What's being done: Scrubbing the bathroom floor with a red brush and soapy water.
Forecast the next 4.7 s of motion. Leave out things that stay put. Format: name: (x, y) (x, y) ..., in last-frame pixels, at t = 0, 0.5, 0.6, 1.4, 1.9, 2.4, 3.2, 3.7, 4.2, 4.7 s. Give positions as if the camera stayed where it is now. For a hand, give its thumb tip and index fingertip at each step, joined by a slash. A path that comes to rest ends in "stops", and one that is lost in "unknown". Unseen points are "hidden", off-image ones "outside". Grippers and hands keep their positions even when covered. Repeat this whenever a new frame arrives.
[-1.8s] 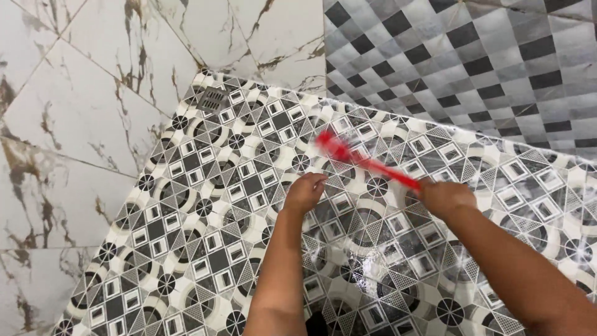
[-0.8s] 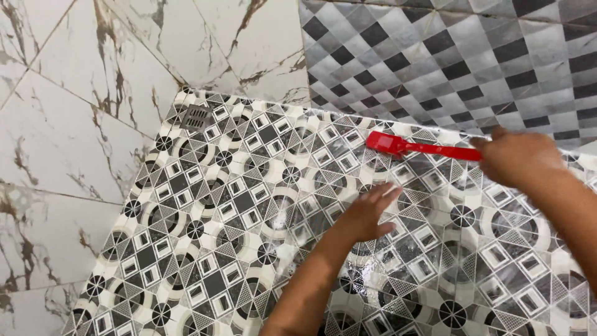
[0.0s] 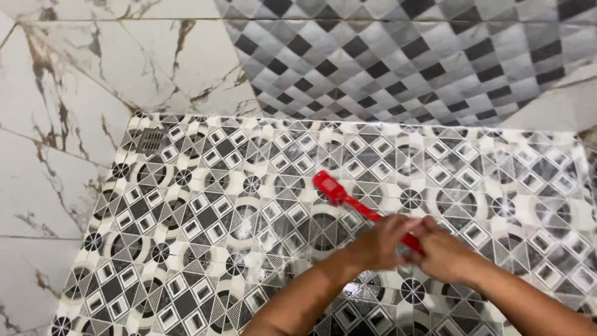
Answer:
red scrub brush: (354, 203) (352, 230) (361, 217) (386, 221) (422, 219) (436, 235) (406, 216) (351, 234) (354, 257) (415, 245)
left hand: (415, 262)/(418, 218) (396, 290)/(389, 275) (375, 261)/(367, 266) (387, 268)/(369, 269) (383, 247)/(372, 254) (400, 263)/(386, 273) (409, 305)/(387, 299) (396, 299)/(368, 294) (387, 325)/(361, 318) (407, 311)/(390, 305)
right hand: (412, 250)/(408, 232) (342, 256)/(341, 248) (346, 250)/(344, 237) (365, 229)/(361, 233) (374, 234)/(382, 233) (379, 245)/(388, 247) (371, 249)/(376, 248) (345, 239)/(342, 227) (346, 240)/(345, 235) (380, 257)/(384, 254)

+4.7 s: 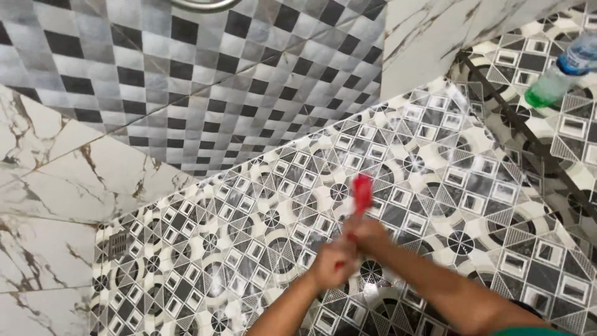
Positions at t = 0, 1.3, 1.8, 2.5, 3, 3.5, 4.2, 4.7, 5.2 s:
red scrub brush: (360, 203) (503, 152) hidden hidden hidden hidden (411, 201) stops
chrome handheld shower head: hidden hidden hidden outside outside outside (348, 18) (487, 15) outside
metal shower hose: (203, 6) (203, 6) (203, 6) (203, 6) (203, 6) (203, 6) (346, 194) (371, 183) (340, 261)
chrome faucet lever: hidden hidden hidden outside outside outside (177, 77) (24, 83) (24, 83)
left hand: (360, 266)/(350, 268) (386, 188)/(383, 176) (337, 167)/(302, 148) (178, 159)/(181, 145) (169, 177)/(177, 183) (120, 148)/(92, 149) (230, 79)/(234, 77) (354, 122)/(329, 89) (387, 259)/(384, 246)
right hand: (346, 228)/(349, 224) (521, 129)/(525, 117) (429, 132)/(447, 102) (224, 132)/(202, 93) (224, 45)/(220, 52) (230, 119)/(205, 97) (382, 74)/(379, 84) (439, 94)/(438, 102) (589, 85)/(574, 103)

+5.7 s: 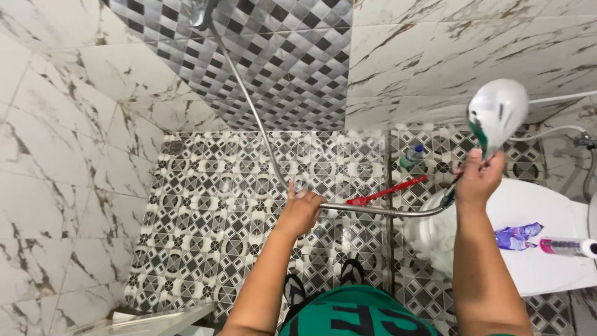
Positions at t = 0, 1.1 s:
chrome handheld shower head: (494, 119) (452, 121)
metal shower hose: (312, 203) (281, 202)
left hand: (320, 210)/(324, 202) (292, 201)/(296, 190)
right hand: (476, 148)/(479, 152) (438, 141)/(442, 140)

